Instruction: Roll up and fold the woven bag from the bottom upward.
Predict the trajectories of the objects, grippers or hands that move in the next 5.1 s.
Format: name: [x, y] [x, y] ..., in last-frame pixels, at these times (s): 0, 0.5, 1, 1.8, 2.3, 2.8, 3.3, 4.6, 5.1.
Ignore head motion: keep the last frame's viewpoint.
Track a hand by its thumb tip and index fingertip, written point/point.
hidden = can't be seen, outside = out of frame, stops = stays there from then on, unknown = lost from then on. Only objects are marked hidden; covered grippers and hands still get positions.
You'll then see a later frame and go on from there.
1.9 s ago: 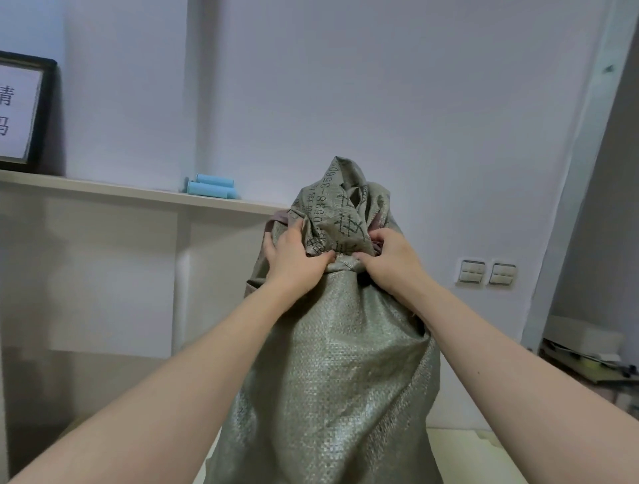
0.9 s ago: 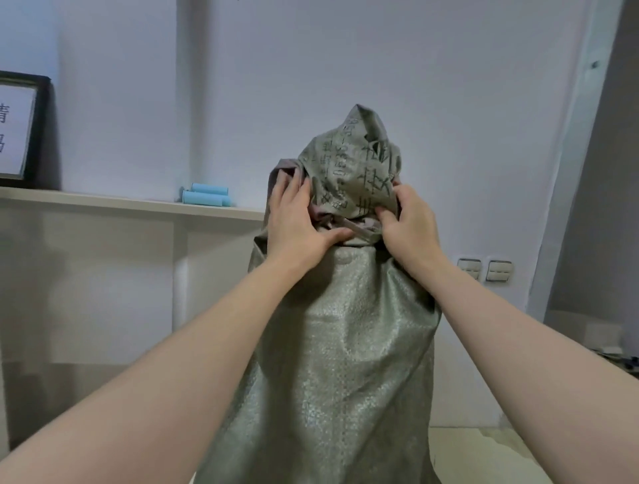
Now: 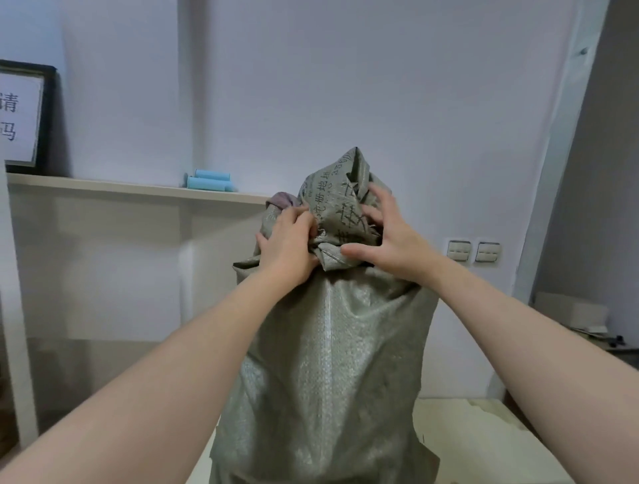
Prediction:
green woven sack: [329, 334] [337, 290] [328, 323] [326, 330] [320, 326] [314, 337] [317, 339] [307, 348] [315, 350]
left hand: [323, 251]/[315, 231] [305, 177]/[304, 174] [333, 225]/[304, 191] [333, 246]/[334, 210] [315, 246]/[331, 214] [339, 238]/[303, 189] [334, 266]/[331, 217] [298, 244]/[305, 221] [330, 251]/[264, 212]
right hand: [339, 251]/[355, 193] [359, 167]/[355, 172] [344, 231]/[336, 228] [332, 234]/[333, 222] [332, 241]/[344, 217] [358, 238]/[353, 230] [328, 210]/[340, 192] [306, 242]/[330, 231] [363, 255]/[352, 242]

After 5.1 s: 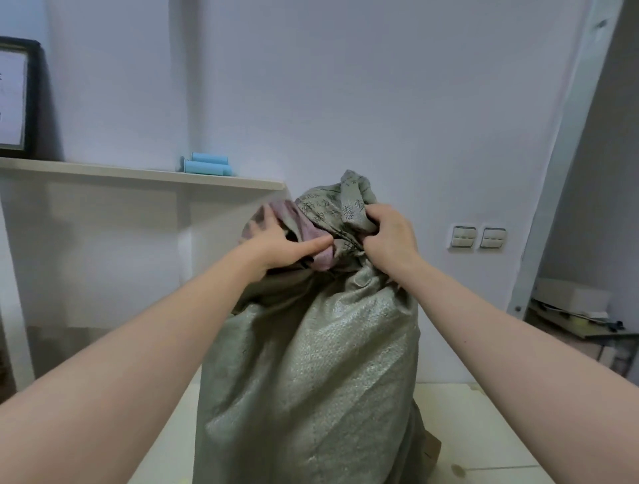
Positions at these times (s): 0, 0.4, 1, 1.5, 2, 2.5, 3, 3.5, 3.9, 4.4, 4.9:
green woven sack: [319, 339] [328, 299] [328, 336] [325, 339] [330, 296] [334, 326] [333, 302] [334, 331] [337, 339] [326, 341] [319, 318]
left hand: [335, 237]/[265, 197] [356, 186]/[293, 128] [354, 252]/[331, 193] [328, 260]/[333, 191] [309, 159]/[327, 119] [317, 230]/[334, 189] [321, 174]/[333, 156] [344, 228]/[331, 198] [340, 242]/[349, 222] [333, 288]/[310, 206] [274, 190]/[301, 157]
right hand: [368, 241]/[357, 228] [401, 181]/[395, 128] [365, 187]/[409, 180] [363, 220]/[374, 200] [384, 151]/[389, 139] [349, 249]/[353, 199] [374, 175]/[364, 167] [359, 228]/[344, 214] [347, 243]/[369, 235] [379, 254]/[374, 238] [394, 200]/[389, 184]

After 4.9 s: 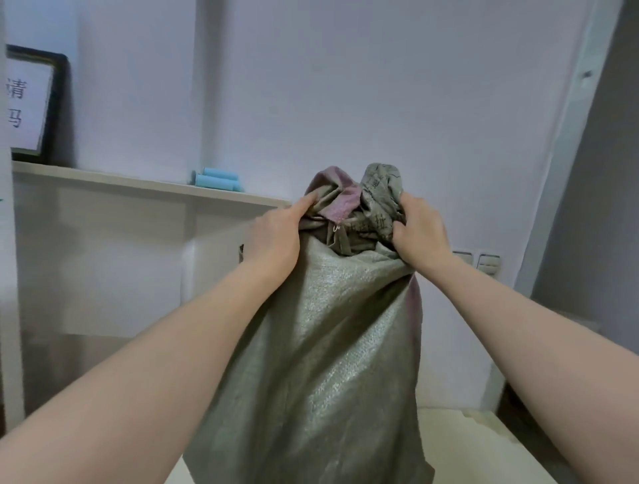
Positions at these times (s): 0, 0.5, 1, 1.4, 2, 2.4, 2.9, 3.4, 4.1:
green woven sack: [324, 334] [331, 362] [331, 369] [336, 351] [325, 378] [323, 383] [328, 371] [322, 400] [336, 385]
left hand: [290, 209]/[317, 180] [359, 224]/[303, 213] [352, 239]/[325, 228] [351, 220]/[327, 205] [324, 266]/[304, 223] [359, 332]/[341, 245] [359, 282]/[349, 244] [354, 309]/[346, 282] [352, 275]/[352, 242]
right hand: [401, 224]/[396, 209] [380, 264]/[352, 235] [354, 232]/[353, 245] [368, 202]/[354, 240] [341, 330]/[349, 258] [354, 305]/[357, 263] [367, 269]/[367, 256] [353, 315]/[344, 282] [399, 285]/[380, 257]

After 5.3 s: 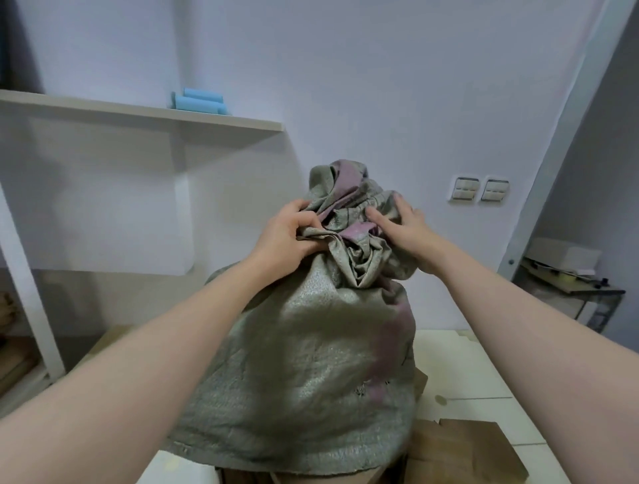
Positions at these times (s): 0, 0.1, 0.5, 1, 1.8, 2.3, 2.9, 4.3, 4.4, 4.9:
green woven sack: [315, 324] [312, 327] [310, 311] [311, 280] [319, 266] [310, 287] [317, 286] [324, 303] [320, 295] [319, 263]
left hand: [328, 244]/[322, 240] [321, 241]/[314, 239] [305, 212]/[297, 209] [287, 180]/[281, 181] [290, 157]/[285, 155] [289, 185]/[293, 176] [301, 176]/[319, 144] [321, 232]/[274, 178] [313, 220]/[252, 178] [296, 152]/[221, 144]
right hand: [362, 209]/[389, 195] [358, 208]/[363, 213] [393, 209]/[408, 221] [414, 161]/[407, 174] [430, 111]/[422, 128] [394, 158]/[384, 169] [326, 157]/[346, 129] [348, 233]/[369, 193] [345, 246]/[380, 212] [362, 182]/[357, 160]

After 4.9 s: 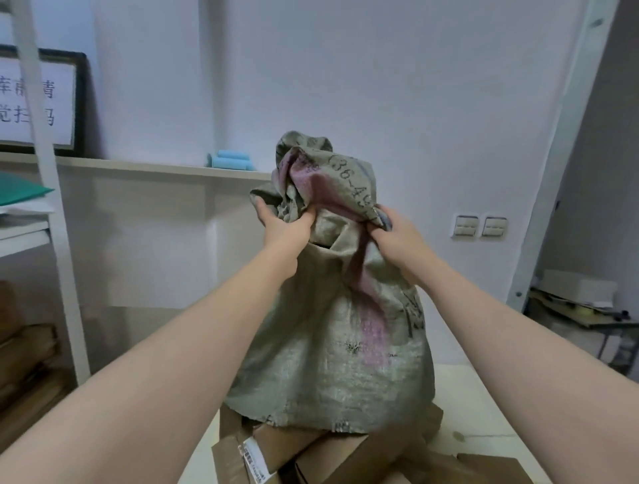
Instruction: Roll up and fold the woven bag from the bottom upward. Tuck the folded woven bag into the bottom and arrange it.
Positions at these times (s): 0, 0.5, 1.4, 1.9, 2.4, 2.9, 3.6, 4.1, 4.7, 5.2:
green woven sack: [334, 294] [335, 290] [337, 299] [329, 300] [335, 272] [323, 298] [320, 339] [306, 358] [325, 328] [317, 362]
left hand: [315, 204]/[255, 198] [342, 200]/[285, 211] [326, 233]/[269, 246] [302, 247]/[229, 273] [335, 271]/[365, 210] [306, 331]/[294, 302] [333, 311]/[281, 251] [284, 298]/[277, 282] [284, 256]/[281, 248] [297, 283]/[281, 264]
right hand: [369, 226]/[364, 208] [330, 234]/[383, 203] [322, 263]/[351, 211] [364, 314]/[365, 287] [391, 256]/[380, 234] [338, 325]/[365, 312] [362, 309]/[406, 307] [346, 307]/[342, 309] [371, 269]/[375, 253] [350, 295]/[374, 287]

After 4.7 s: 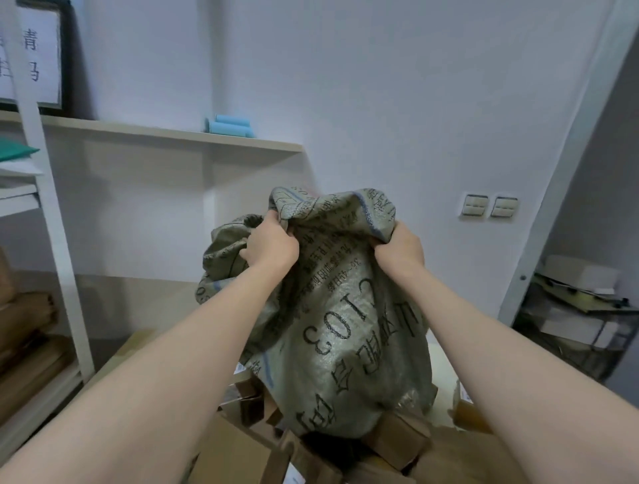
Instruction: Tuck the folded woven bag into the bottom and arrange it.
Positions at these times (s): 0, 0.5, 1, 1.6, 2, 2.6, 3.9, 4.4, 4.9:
green woven sack: [324, 304] [316, 339] [309, 353] [345, 315] [342, 353] [353, 305] [392, 327] [397, 327] [395, 334]
left hand: [284, 228]/[281, 220] [297, 257]/[280, 237] [317, 315]/[286, 291] [291, 254]/[275, 236] [321, 330]/[288, 281] [337, 303]/[310, 271] [337, 285]/[353, 285] [366, 297]/[372, 296] [333, 314]/[291, 303]
right hand: [376, 245]/[380, 229] [353, 271]/[377, 265] [347, 390]/[381, 352] [431, 244]/[437, 232] [364, 332]/[398, 309] [440, 291]/[424, 276] [466, 338]/[465, 334] [409, 344]/[433, 282] [406, 398]/[409, 377]

